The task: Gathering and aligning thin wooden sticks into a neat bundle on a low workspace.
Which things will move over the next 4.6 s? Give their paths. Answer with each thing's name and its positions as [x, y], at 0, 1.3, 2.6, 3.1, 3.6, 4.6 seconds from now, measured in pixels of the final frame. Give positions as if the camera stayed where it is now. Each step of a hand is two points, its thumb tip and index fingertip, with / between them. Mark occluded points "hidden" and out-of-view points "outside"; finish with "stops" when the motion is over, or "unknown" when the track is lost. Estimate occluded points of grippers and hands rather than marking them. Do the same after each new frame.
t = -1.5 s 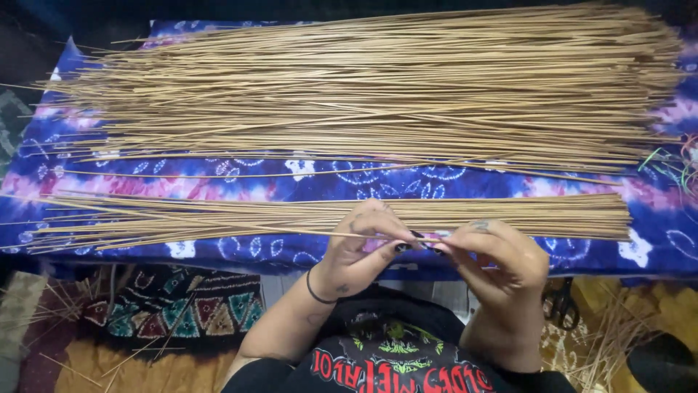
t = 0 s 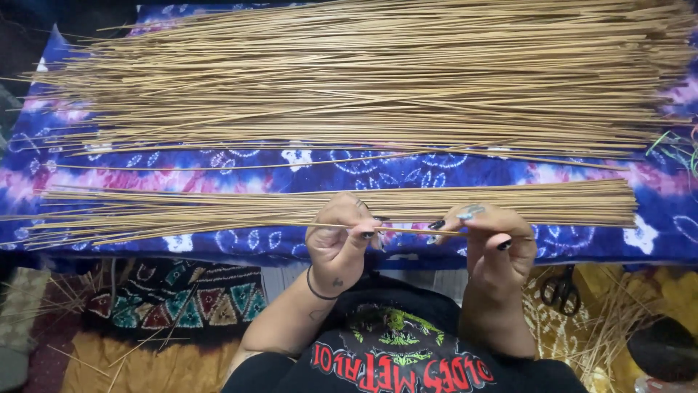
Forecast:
thin wooden stick: [284, 224] [342, 230] [394, 236] [413, 229] [431, 236] [446, 237]
left hand: [366, 227]/[378, 226] [373, 233]/[391, 227] [376, 234]/[398, 229] [374, 229]/[392, 230] [387, 234]/[403, 228] [402, 236]/[404, 233]
right hand: [503, 241]/[467, 227] [508, 229]/[499, 228] [453, 241]/[441, 239] [503, 225]/[472, 227] [457, 238]/[441, 233] [450, 239]/[443, 230]

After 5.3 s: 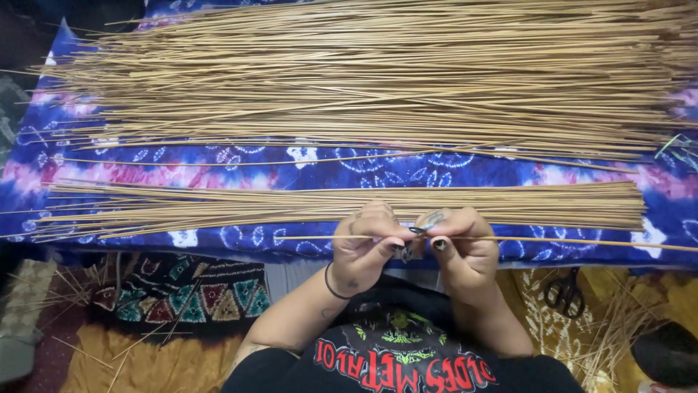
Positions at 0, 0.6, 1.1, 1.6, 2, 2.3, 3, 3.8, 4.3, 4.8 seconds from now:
thin wooden stick: [480, 238] [479, 216] [478, 213] [458, 222] [448, 219] [442, 219] [430, 226] [414, 219] [405, 216] [368, 219]
left hand: [398, 239]/[407, 234] [383, 203]/[386, 195] [377, 206]/[367, 203] [403, 214]/[406, 210] [396, 215]/[411, 207] [402, 218]/[411, 208] [425, 221]/[413, 214] [417, 215]/[409, 217] [445, 205]/[422, 209] [439, 213]/[424, 207]
right hand: [441, 238]/[439, 234] [465, 211]/[460, 212] [524, 206]/[506, 208] [434, 220]/[425, 219] [435, 215]/[426, 218] [433, 218]/[430, 218] [446, 233]/[461, 232] [471, 222]/[486, 220] [518, 219]/[536, 222] [503, 216]/[519, 217]

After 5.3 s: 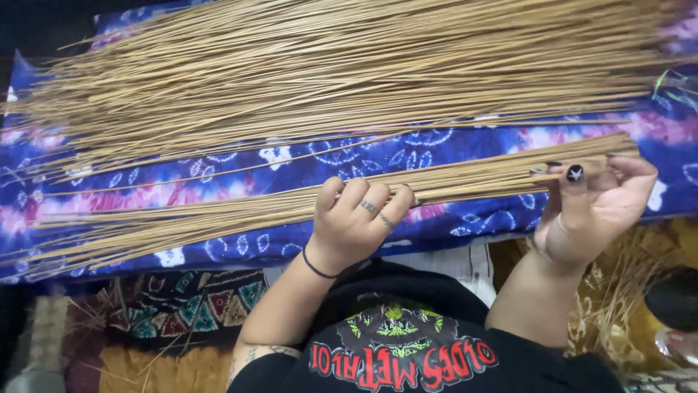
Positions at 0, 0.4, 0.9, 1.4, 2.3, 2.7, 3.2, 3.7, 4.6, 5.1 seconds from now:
thin wooden stick: [349, 207] [399, 190] hidden hidden hidden hidden hidden hidden hidden hidden
thin wooden stick: hidden hidden hidden hidden [294, 134] [262, 195] [235, 228] [229, 227] [230, 228] [235, 221]
narrow bundle of wooden sticks: [333, 200] [333, 200] [376, 201] [299, 206] stops
left hand: [407, 185]/[406, 183] [449, 193]/[461, 174] [456, 198]/[464, 173] [354, 175]/[330, 145] [343, 173]/[322, 138] [305, 190]/[338, 183] [322, 212]/[327, 209] [338, 215]/[346, 215] [323, 218]/[336, 213] [319, 209]/[328, 215]
right hand: [573, 171]/[616, 164] [650, 174]/outside [642, 154]/[677, 132] [457, 122]/[455, 114] [460, 99]/[451, 95] [414, 175]/[413, 150] [418, 197]/[419, 190] [468, 203]/[481, 187] [492, 193]/[492, 177] [510, 190]/[498, 176]

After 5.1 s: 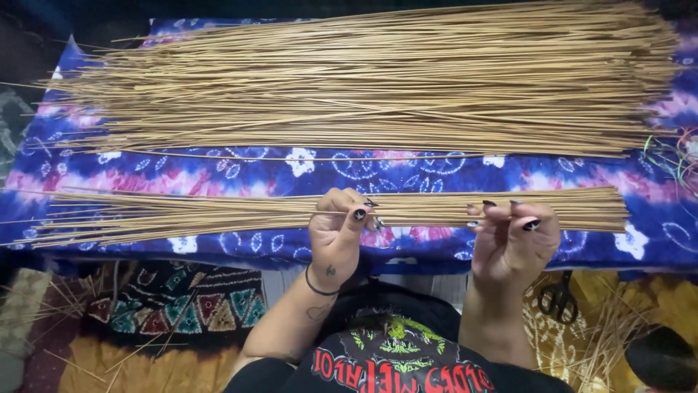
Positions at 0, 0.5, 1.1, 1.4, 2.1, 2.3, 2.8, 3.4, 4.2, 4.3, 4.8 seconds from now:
thin wooden stick: [273, 212] [280, 218] [288, 232] [322, 229] [382, 214] [392, 213] [404, 217] [410, 225] [407, 223] [411, 218] [417, 213]
left hand: [362, 210]/[367, 217] [350, 220]/[374, 218] [361, 226]/[375, 218] [380, 230]/[394, 227] [375, 215]/[380, 211] [357, 214]/[366, 211] [378, 214]/[385, 212] [384, 225]/[389, 222] [380, 221]/[389, 220] [370, 219]/[382, 210] [374, 211]/[383, 211]
right hand: [537, 219]/[524, 206] [535, 220]/[522, 216] [499, 224]/[511, 222] [471, 229]/[484, 225] [455, 222]/[471, 220] [493, 208]/[500, 208] [456, 223]/[468, 224] [443, 229]/[463, 225] [446, 226]/[464, 225] [483, 219]/[494, 220] [471, 210]/[496, 208]

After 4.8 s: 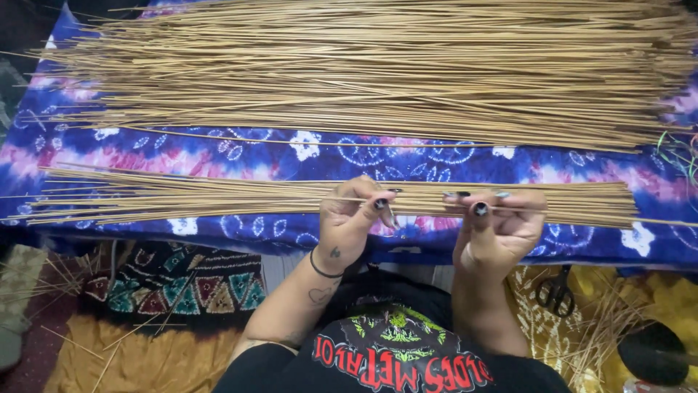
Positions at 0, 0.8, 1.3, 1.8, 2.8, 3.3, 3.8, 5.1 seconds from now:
thin wooden stick: [425, 203] [437, 210] [446, 179] [431, 196] [429, 191] [417, 204] [406, 202] [389, 200]
left hand: [382, 199]/[391, 200] [395, 203]/[394, 208] [300, 176]/[295, 169] [382, 188]/[376, 187] [367, 194]/[362, 190] [399, 205]/[396, 196] [398, 199]/[396, 197] [406, 211]/[400, 185]
right hand: [481, 201]/[507, 201] [434, 206]/[461, 205] [507, 178]/[523, 183] [456, 193]/[471, 194] [483, 190]/[497, 199] [425, 202]/[445, 205] [432, 201]/[452, 200] [441, 202]/[458, 202]

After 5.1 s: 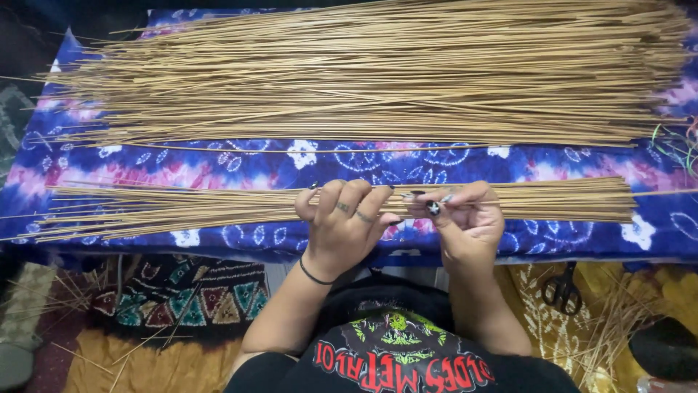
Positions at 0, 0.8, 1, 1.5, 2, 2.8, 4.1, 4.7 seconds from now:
thin wooden stick: [382, 204] [378, 207] [372, 208] [368, 207] [341, 209] [336, 211] [441, 192] hidden
narrow bundle of wooden sticks: [333, 203] [333, 203] [333, 203] [333, 203] [333, 203] [333, 203] [437, 204] [425, 205]
left hand: [397, 215]/[392, 190] [394, 208]/[387, 200] [391, 210]/[385, 202] [410, 203]/[398, 196] [387, 204]/[377, 194] [383, 204]/[391, 203] [462, 228]/[467, 186] [453, 216]/[462, 192]
right hand: [434, 205]/[452, 204] [435, 210]/[448, 205] [455, 203]/[462, 199] [438, 206]/[447, 196] [481, 191]/[474, 188] [465, 195]/[467, 189] [652, 215]/[679, 196] [631, 207]/[646, 187]

